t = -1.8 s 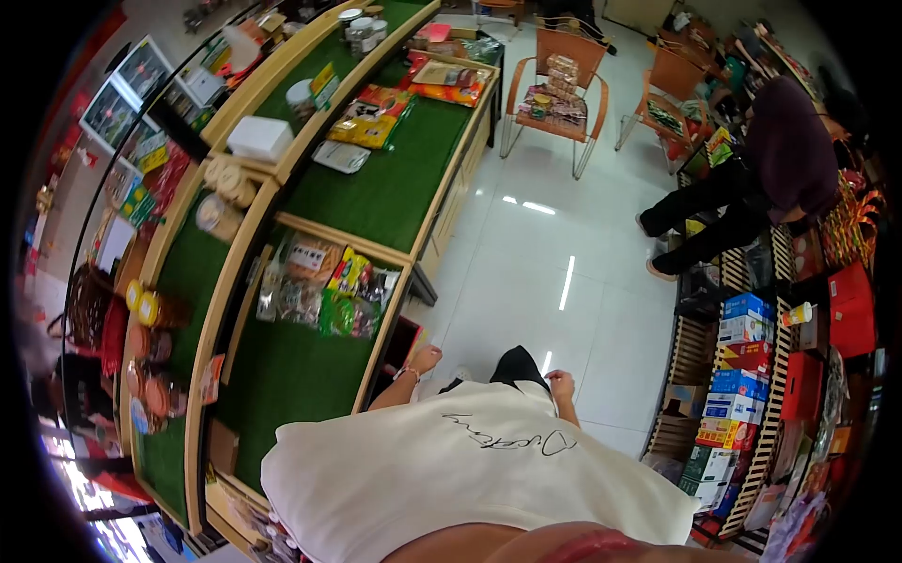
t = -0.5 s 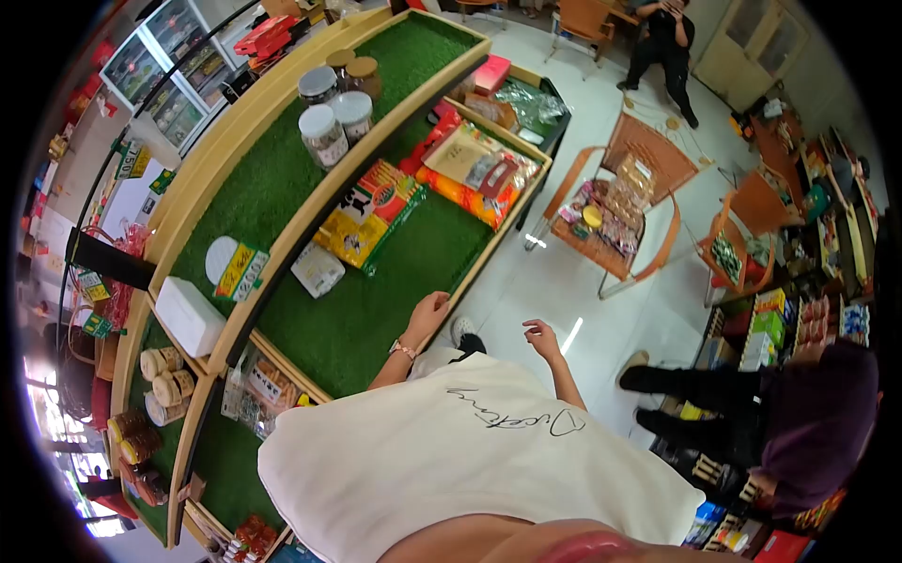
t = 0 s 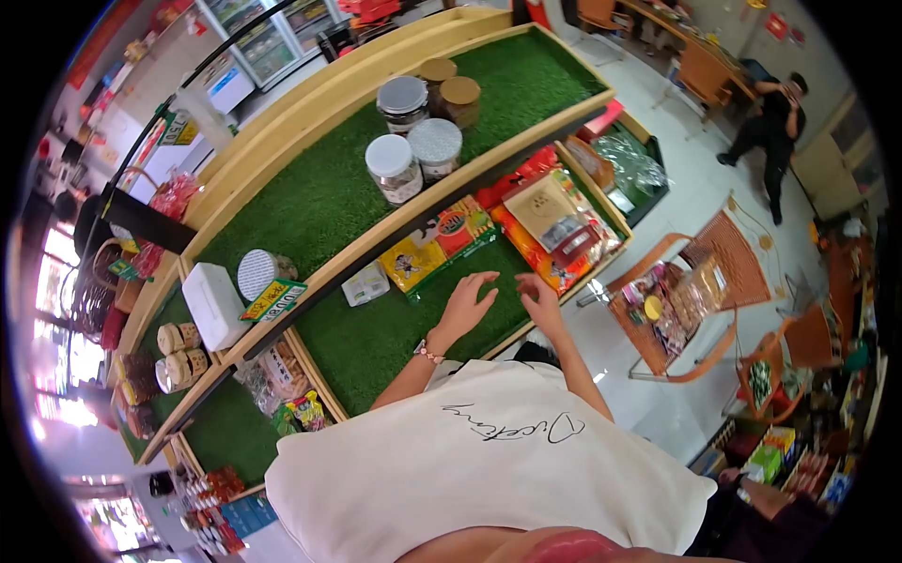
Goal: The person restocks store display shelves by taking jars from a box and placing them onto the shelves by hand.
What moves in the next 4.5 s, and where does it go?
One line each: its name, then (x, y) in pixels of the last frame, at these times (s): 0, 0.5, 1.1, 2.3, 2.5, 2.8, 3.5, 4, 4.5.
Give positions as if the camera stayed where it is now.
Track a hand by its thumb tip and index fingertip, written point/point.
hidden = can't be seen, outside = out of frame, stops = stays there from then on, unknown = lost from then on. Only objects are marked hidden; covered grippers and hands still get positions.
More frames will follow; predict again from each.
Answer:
clear jar with gold lid: (459, 101) (458, 98) (495, 205) outside outside outside outside outside outside
left hand: (495, 295)/(495, 276) (490, 159)/(475, 136) (511, 277)/(472, 260) outside outside outside outside outside outside
right hand: (525, 293)/(521, 277) (470, 123)/(468, 86) (522, 216)/(490, 187) outside outside outside outside outside outside

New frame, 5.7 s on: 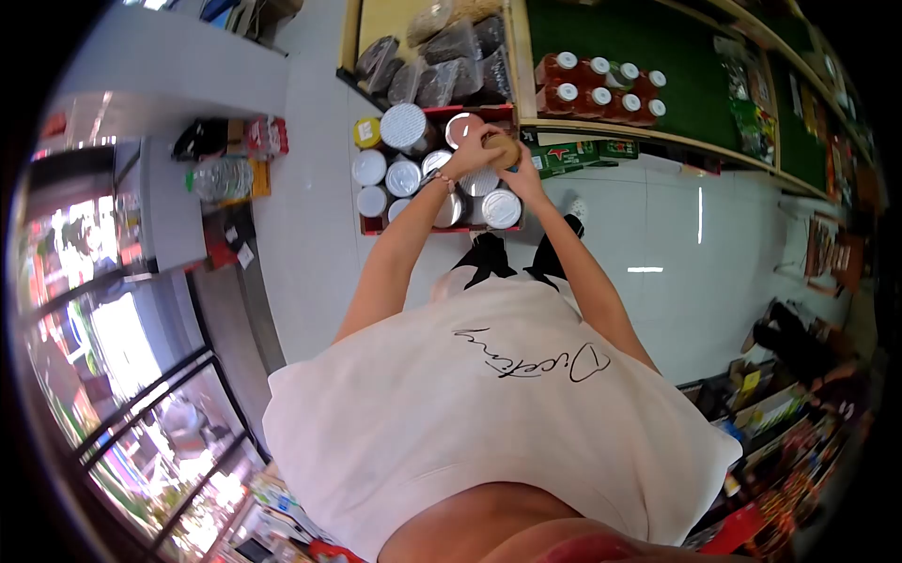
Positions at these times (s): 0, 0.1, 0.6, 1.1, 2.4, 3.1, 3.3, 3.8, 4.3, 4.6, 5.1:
clear jar with gold lid: (500, 152) (506, 150) (527, 152) (538, 140) (525, 146) (562, 152) (572, 154) hidden hidden hidden hidden
left hand: (506, 151)/(503, 134) (508, 149)/(506, 133) (505, 148)/(505, 133) (517, 140)/(513, 130) (510, 150)/(508, 139) (569, 146)/(571, 135) (657, 169)/(657, 166) (718, 215)/(715, 206) (777, 197)/(774, 192) (808, 217)/(807, 214) (815, 210)/(811, 202)
right hand: (493, 167)/(516, 139) (497, 163)/(516, 138) (506, 155)/(520, 139) (513, 144)/(519, 140) (515, 161)/(533, 155) (636, 268)/(639, 263) (670, 313)/(670, 313) (687, 285)/(685, 283) (731, 276)/(727, 275) (768, 272)/(766, 271) (764, 289)/(762, 290)

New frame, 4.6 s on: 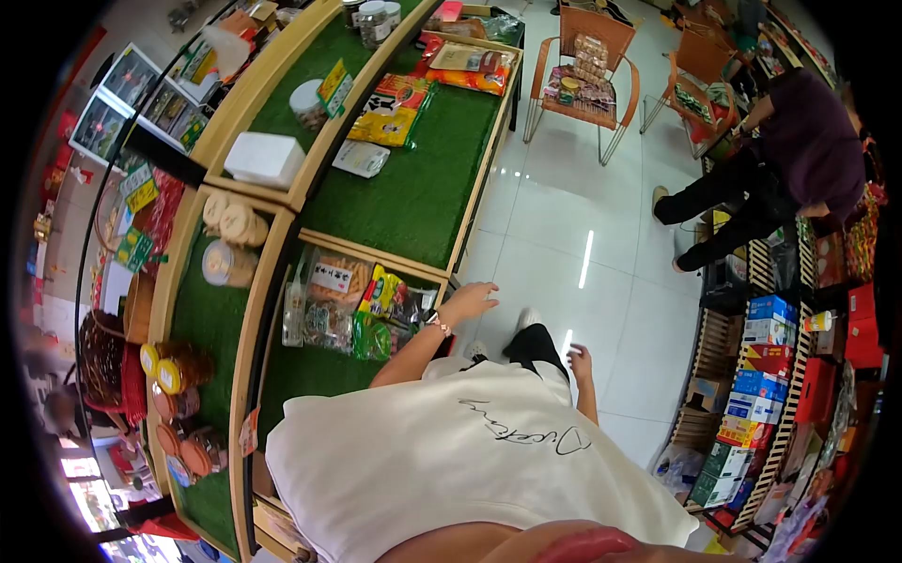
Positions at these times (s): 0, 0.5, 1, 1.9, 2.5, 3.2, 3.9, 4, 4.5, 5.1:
clear jar with gold lid: hidden outside outside outside outside (564, 55) (668, 165) (675, 191) (711, 341) (637, 501)
left hand: (495, 303)/(493, 289) (498, 224)/(489, 219) (504, 149)/(498, 148) (446, 33)/(442, 33) (444, 0)/(436, 1) (569, 52)/(559, 71) (673, 150)/(677, 182) (678, 172)/(685, 208) (720, 312)/(714, 363) (652, 483)/(639, 524)
right hand: (569, 353)/(570, 346) (606, 298)/(607, 299) (559, 142)/(556, 144) (448, 30)/(442, 33) outside (572, 58)/(549, 76) (650, 170)/(649, 195) (656, 200)/(657, 219) (689, 332)/(686, 355) (618, 492)/(617, 492)

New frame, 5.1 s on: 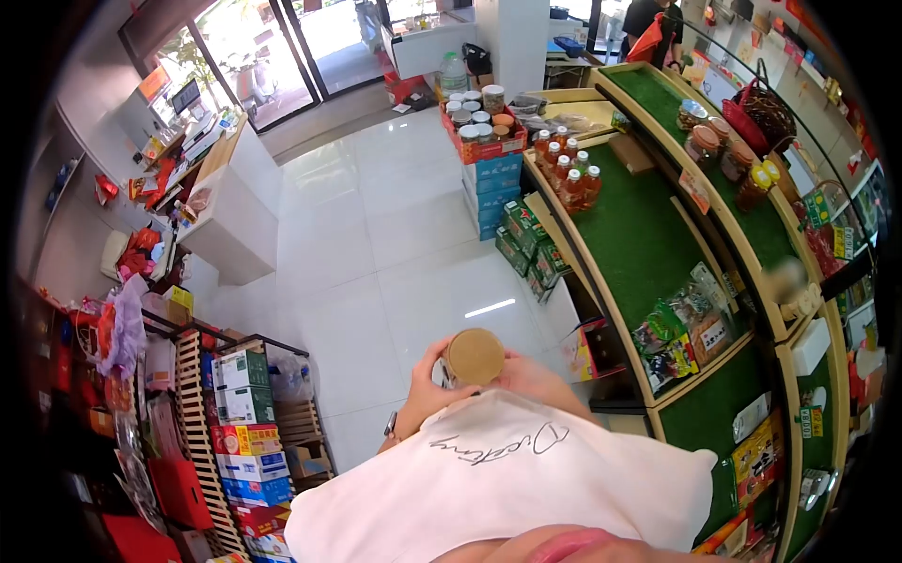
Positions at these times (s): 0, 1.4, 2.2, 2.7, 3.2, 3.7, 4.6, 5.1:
clear jar with gold lid: (474, 360) (435, 114) (509, 101) (513, 108) (521, 112) (518, 111) (522, 114) (497, 91)
left hand: (476, 387)/(453, 337) (428, 119)/(425, 111) (506, 105)/(512, 101) (515, 111)/(516, 112) (524, 119)/(524, 115) (519, 113)/(521, 110) (519, 121)/(528, 117) (491, 94)/(501, 93)
right hand: (491, 358)/(474, 355) (464, 117)/(468, 120) (491, 129)/(512, 129) (488, 129)/(505, 129) (490, 128)/(508, 130) (491, 127)/(508, 130) (492, 131)/(507, 131) (493, 136)/(511, 129)

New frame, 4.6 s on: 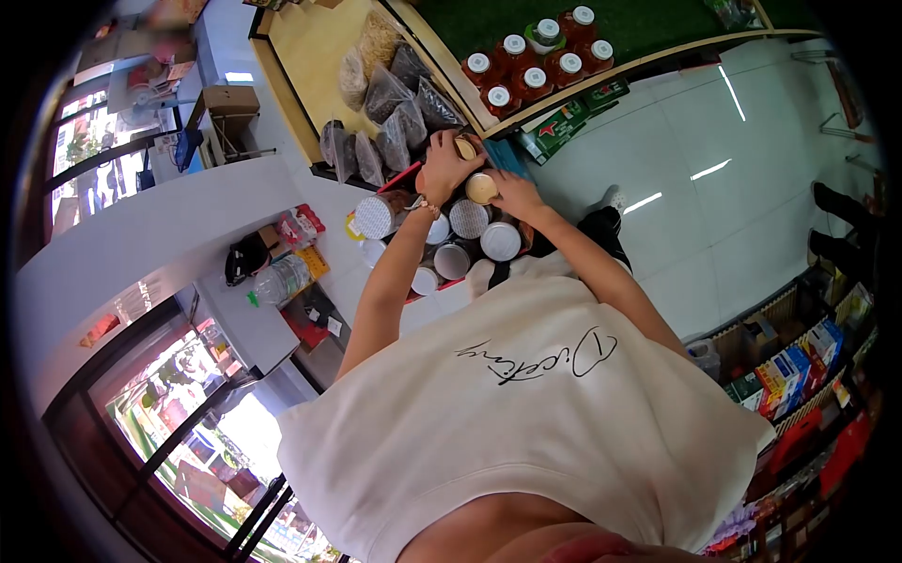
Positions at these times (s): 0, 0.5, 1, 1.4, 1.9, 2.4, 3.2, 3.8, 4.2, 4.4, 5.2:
clear jar with gold lid: (482, 187) (475, 184) (469, 178) (462, 190) (456, 172) (438, 163) (438, 163) (442, 162) (442, 162) hidden hidden
clear jar with gold lid: (464, 148) (439, 214) (460, 224) (452, 246) (449, 228) (462, 206) (458, 197) (463, 195) (463, 195) hidden hidden
left hand: (479, 151)/(454, 135) (445, 225)/(426, 203) (467, 238)/(451, 211) (458, 261)/(443, 235) (458, 243)/(441, 218) (472, 215)/(452, 195) (456, 201)/(432, 193) (537, 166)/(531, 157) (746, 178)/(750, 168) (777, 184)/(779, 175) (829, 116)/(828, 116)
right hand: (492, 201)/(488, 173) (494, 199)/(475, 167) (483, 183)/(467, 160) (477, 195)/(459, 168) (470, 177)/(454, 150) (456, 174)/(438, 141) (453, 178)/(427, 133) (646, 226)/(655, 212) (709, 269)/(706, 268) (726, 259)/(723, 255) (803, 220)/(802, 213)

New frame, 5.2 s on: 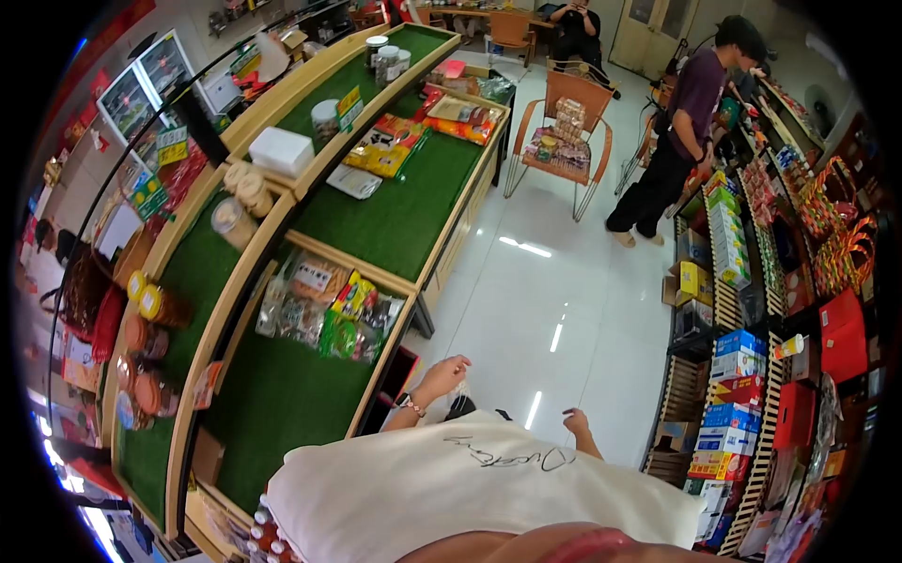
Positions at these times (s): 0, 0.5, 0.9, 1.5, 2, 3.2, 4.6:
clear jar with white lid: (388, 65) (388, 65) (388, 65) (388, 65) (388, 65) (497, 91) (612, 202)
left hand: (463, 372)/(467, 366) (488, 287)/(489, 281) (496, 214)/(492, 211) (465, 135)/(464, 135) (406, 62)/(388, 54) (498, 80)/(493, 90) (621, 172)/(637, 214)
right hand: (566, 420)/(563, 412) (562, 387)/(565, 384) (584, 250)/(579, 244) (523, 178)/(516, 176) (468, 105)/(460, 101) (490, 82)/(470, 84) (594, 183)/(604, 223)

